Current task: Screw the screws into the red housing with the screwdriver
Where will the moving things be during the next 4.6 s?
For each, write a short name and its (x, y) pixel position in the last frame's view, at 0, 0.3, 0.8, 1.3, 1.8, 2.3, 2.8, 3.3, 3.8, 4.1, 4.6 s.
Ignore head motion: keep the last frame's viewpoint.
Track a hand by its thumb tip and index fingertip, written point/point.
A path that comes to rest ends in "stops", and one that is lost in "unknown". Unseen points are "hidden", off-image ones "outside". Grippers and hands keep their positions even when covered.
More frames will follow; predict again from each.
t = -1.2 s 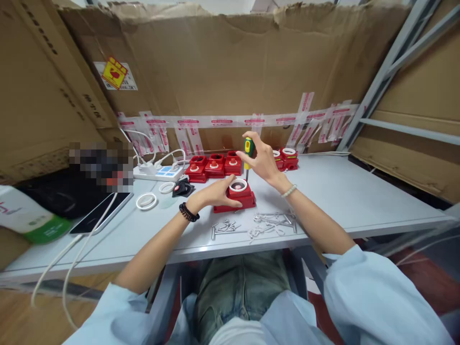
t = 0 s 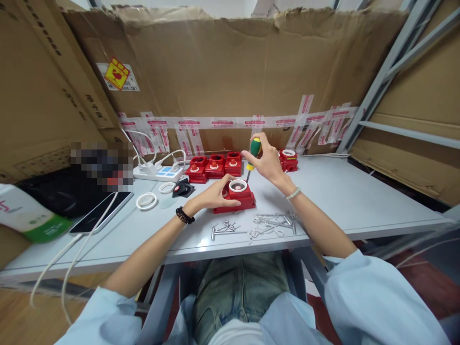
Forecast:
green and yellow screwdriver: (252, 157) (256, 155) (236, 186) (235, 188) (262, 163) (271, 156) (270, 158) (269, 159) (268, 160) (265, 161) (254, 162)
small silver screw: hidden hidden hidden (234, 212) (246, 198) (250, 190) (250, 192) (251, 193) (252, 193) (251, 193) hidden
right hand: (246, 152)/(250, 142) (249, 149)/(256, 141) (228, 186)/(229, 173) (227, 187)/(226, 176) (254, 156)/(260, 147) (265, 147)/(273, 142) (265, 150)/(272, 144) (263, 153)/(271, 146) (262, 154)/(269, 147) (260, 154)/(266, 147) (243, 157)/(247, 149)

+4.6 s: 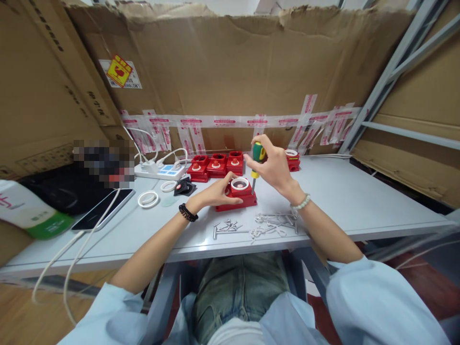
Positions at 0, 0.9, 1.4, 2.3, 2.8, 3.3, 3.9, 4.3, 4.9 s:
green and yellow screwdriver: (257, 162) (259, 162) (258, 163) (256, 164) (261, 164) (261, 163) (258, 164) (256, 164) (252, 171)
left hand: (243, 202)/(240, 183) (242, 202)/(240, 183) (243, 202)/(240, 183) (243, 202)/(240, 181) (242, 202)/(241, 181) (242, 202)/(240, 181) (235, 203)/(231, 184) (232, 204)/(229, 188) (236, 204)/(231, 188)
right hand: (246, 156)/(250, 148) (249, 159)/(251, 143) (250, 159)/(251, 146) (247, 163)/(249, 141) (253, 163)/(252, 146) (253, 163)/(254, 147) (248, 162)/(251, 147) (248, 168)/(251, 151) (241, 169)/(253, 155)

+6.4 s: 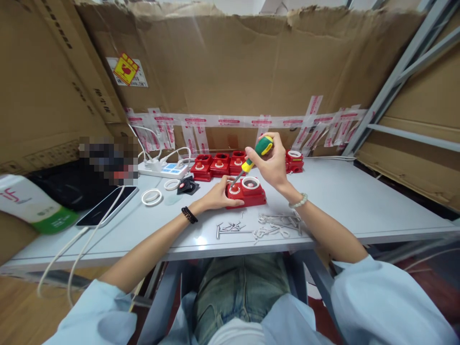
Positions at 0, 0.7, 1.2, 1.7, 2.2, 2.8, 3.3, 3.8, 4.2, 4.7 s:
green and yellow screwdriver: (254, 157) (245, 155) (246, 155) (241, 158) (229, 156) (231, 157) (228, 156) (227, 155) (230, 157) (232, 157)
right hand: (247, 149)/(260, 143) (238, 149)/(249, 143) (239, 149)/(250, 142) (233, 152)/(242, 144) (226, 153)/(221, 138) (223, 149)/(224, 138) (222, 150)/(221, 137) (222, 153)/(219, 140) (224, 149)/(224, 143) (227, 149)/(224, 137)

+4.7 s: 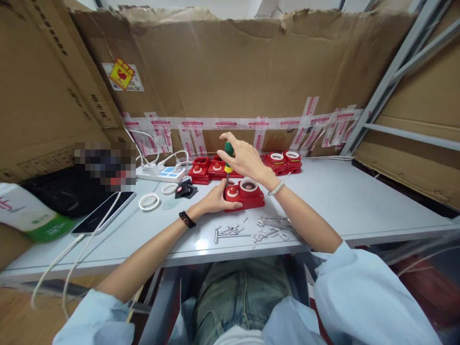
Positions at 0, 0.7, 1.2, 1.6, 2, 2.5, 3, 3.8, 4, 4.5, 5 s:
green and yellow screwdriver: (229, 159) (230, 159) (226, 160) (233, 158) (225, 160) (230, 158) (250, 180) (251, 174) (252, 164) (243, 167) (241, 169)
small silver screw: hidden hidden hidden hidden hidden hidden (248, 215) (244, 215) (236, 204) (230, 200) (230, 201)
right hand: (224, 151)/(221, 139) (225, 153)/(225, 144) (220, 160)/(215, 149) (232, 158)/(225, 147) (216, 153)/(220, 145) (218, 153)/(227, 149) (242, 175)/(250, 173) (243, 169)/(252, 167) (244, 157)/(255, 155) (234, 162)/(244, 158) (232, 165)/(241, 161)

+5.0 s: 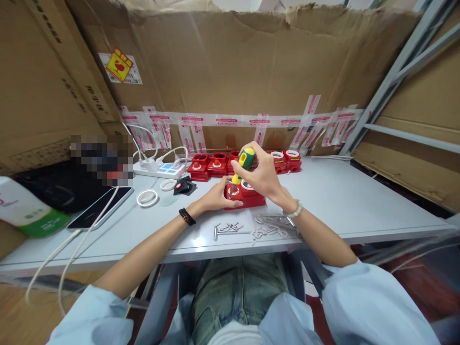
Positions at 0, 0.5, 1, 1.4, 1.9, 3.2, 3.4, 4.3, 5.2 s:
green and yellow screwdriver: (242, 167) (239, 167) (230, 166) (228, 166) (231, 166) (233, 166) (234, 165) stops
right hand: (233, 163)/(242, 159) (228, 162)/(236, 156) (225, 165)/(219, 148) (224, 164)/(218, 148) (225, 161)/(224, 143) (232, 168)/(224, 147) (229, 163)/(228, 145) (229, 165)/(225, 145) (232, 167)/(229, 151)

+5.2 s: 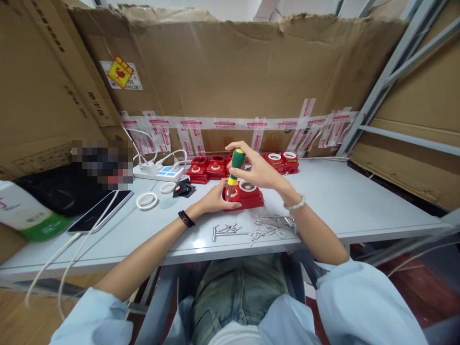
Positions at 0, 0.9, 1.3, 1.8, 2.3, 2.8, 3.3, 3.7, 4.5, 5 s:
green and yellow screwdriver: (235, 168) (231, 169) (295, 147) (296, 207) (292, 195) (276, 165) (274, 167) (281, 179) (280, 168) (269, 162)
red housing with white ring: (242, 196) (242, 196) (242, 195) (231, 196) stops
thin white strip: hidden hidden hidden hidden (273, 195) (262, 143) (263, 166) (267, 189) (268, 199) (268, 199)
left hand: (240, 205)/(236, 182) (240, 204)/(237, 184) (239, 205)/(236, 187) (225, 206)/(224, 184) (228, 196)/(226, 174) (265, 187)/(266, 191) (234, 173)/(233, 173) (231, 174)/(227, 176) (243, 187)/(237, 185) (239, 183)/(238, 178)
right hand: (229, 169)/(226, 153) (223, 166)/(228, 154) (277, 145)/(279, 140) (289, 215)/(286, 214) (286, 201)/(285, 203) (258, 151)/(262, 156) (266, 174)/(265, 174) (280, 190)/(277, 192) (271, 173)/(271, 175) (277, 140)/(275, 156)

